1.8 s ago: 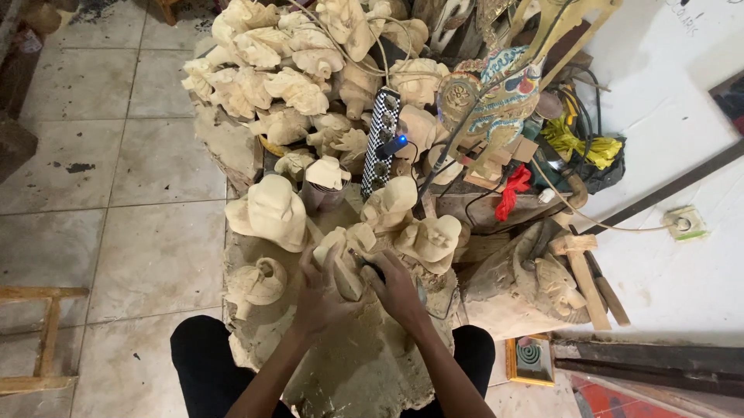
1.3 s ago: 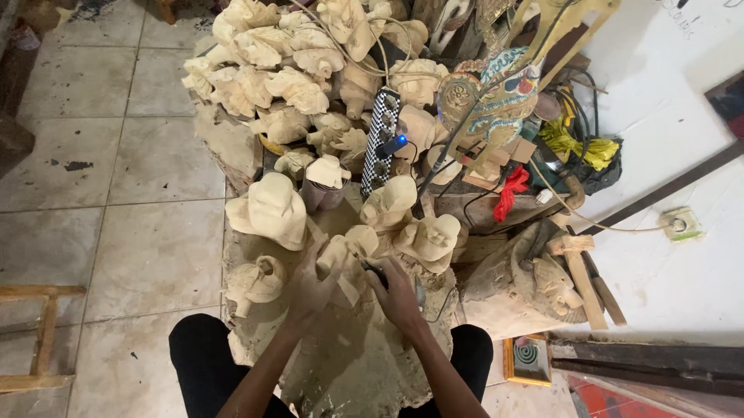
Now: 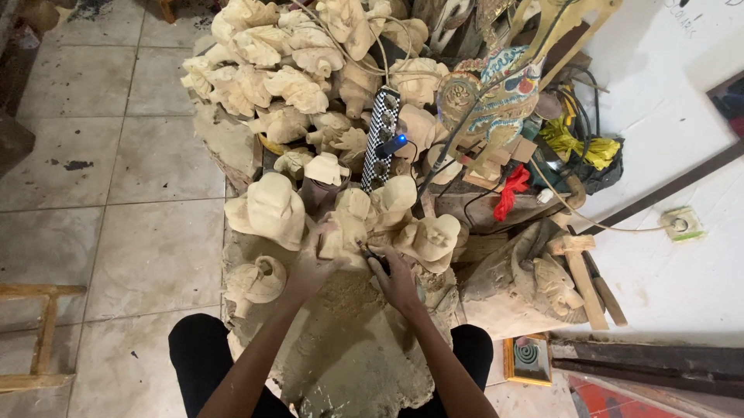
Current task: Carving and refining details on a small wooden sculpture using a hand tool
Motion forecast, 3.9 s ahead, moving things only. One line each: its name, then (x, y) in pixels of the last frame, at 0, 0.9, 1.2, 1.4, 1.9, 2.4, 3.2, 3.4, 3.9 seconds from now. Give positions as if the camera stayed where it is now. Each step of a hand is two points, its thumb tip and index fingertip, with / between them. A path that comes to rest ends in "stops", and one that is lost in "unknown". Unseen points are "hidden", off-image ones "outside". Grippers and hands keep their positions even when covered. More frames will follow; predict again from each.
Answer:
left hand: (352, 260)/(334, 226) (360, 278)/(346, 243) (352, 277)/(338, 242) stops

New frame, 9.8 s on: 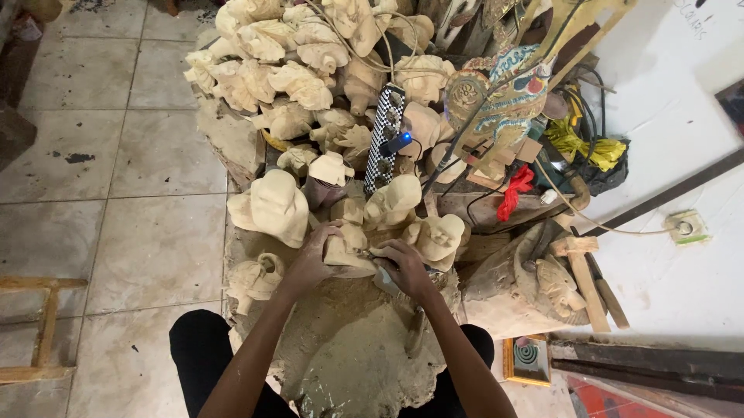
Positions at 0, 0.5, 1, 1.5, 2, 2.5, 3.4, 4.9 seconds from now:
left hand: (354, 274)/(344, 238) (354, 271)/(340, 228) (357, 272)/(341, 220) (360, 277)/(335, 214) (358, 273)/(332, 212) (359, 274)/(331, 212) (357, 271)/(336, 215) (356, 272)/(338, 229)
right hand: (373, 258)/(374, 256) (366, 254)/(366, 253) (361, 243)/(364, 242) (366, 241)/(364, 237) (364, 240)/(361, 235) (366, 255)/(365, 248) (366, 257)/(367, 254) (372, 268)/(375, 267)

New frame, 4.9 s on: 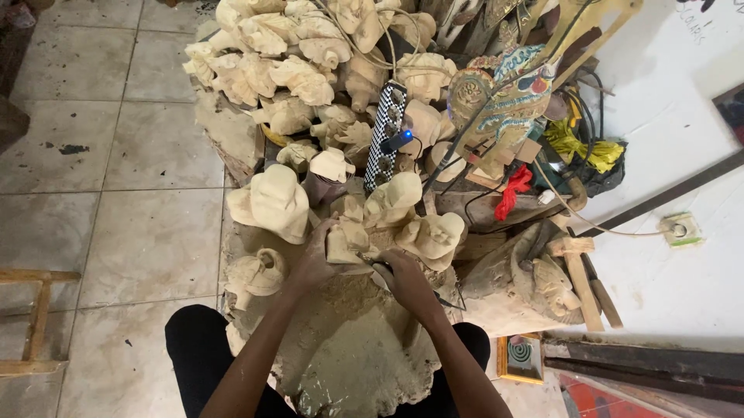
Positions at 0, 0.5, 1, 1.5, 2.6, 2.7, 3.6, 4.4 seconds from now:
pale wooden head carving: (348, 239) (348, 239) (348, 238) (347, 238) (348, 239) (350, 239) (341, 223) (344, 220)
left hand: (357, 269)/(339, 225) (358, 269)/(341, 222) (356, 270)/(339, 226) (357, 268)/(340, 224) (362, 277)/(342, 222) (366, 282)/(347, 230) (363, 258)/(334, 231) (358, 249)/(336, 228)
right hand: (373, 264)/(375, 264) (369, 265)/(370, 266) (373, 265)/(373, 266) (361, 269)/(363, 270) (371, 270)/(371, 267) (380, 264)/(380, 261) (374, 256)/(374, 249) (381, 251)/(382, 246)

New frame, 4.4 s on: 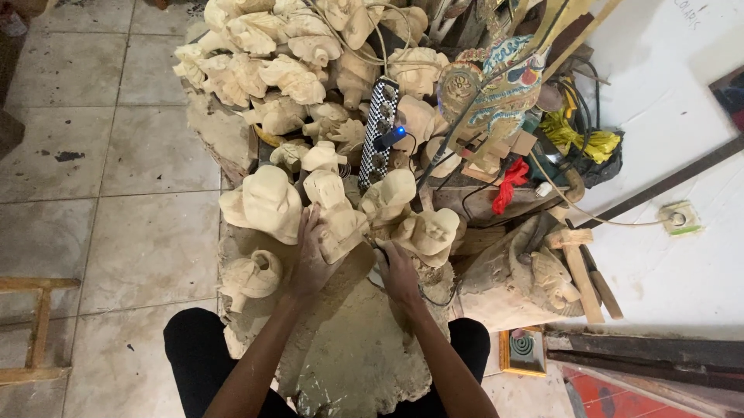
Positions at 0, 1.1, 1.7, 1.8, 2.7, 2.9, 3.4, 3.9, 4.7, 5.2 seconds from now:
left hand: (351, 247)/(328, 227) (352, 246)/(328, 228) (351, 247)/(329, 229) (352, 245)/(330, 228) (357, 257)/(336, 212) (359, 268)/(344, 210) (345, 262)/(350, 207) stops

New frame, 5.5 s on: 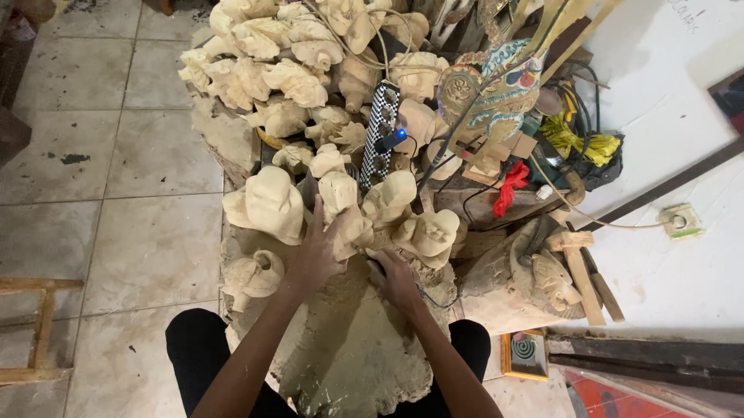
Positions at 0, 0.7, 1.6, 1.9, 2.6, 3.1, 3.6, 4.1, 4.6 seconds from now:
pale wooden head carving: (344, 216) (344, 216) (345, 216) (344, 216) (344, 216) (344, 216) (345, 218) (347, 222) (351, 234)
black corded rotary carving tool: (378, 265) (377, 268) (376, 269) (375, 263) (389, 250) (384, 262) (385, 263) (397, 252) (387, 261)
left hand: (346, 264)/(351, 212) (345, 263)/(351, 208) (346, 263)/(350, 211) (345, 262)/(348, 210) (344, 265)/(350, 210) (345, 263)/(352, 211) (346, 263)/(343, 209) (355, 259)/(345, 231) (346, 282)/(349, 236)
right hand: (368, 262)/(368, 256) (364, 265)/(363, 255) (359, 266)/(360, 259) (363, 261)/(364, 253) (380, 246)/(380, 240) (373, 256)/(373, 250) (373, 260)/(372, 252) (387, 248)/(386, 240) (374, 262)/(374, 251)

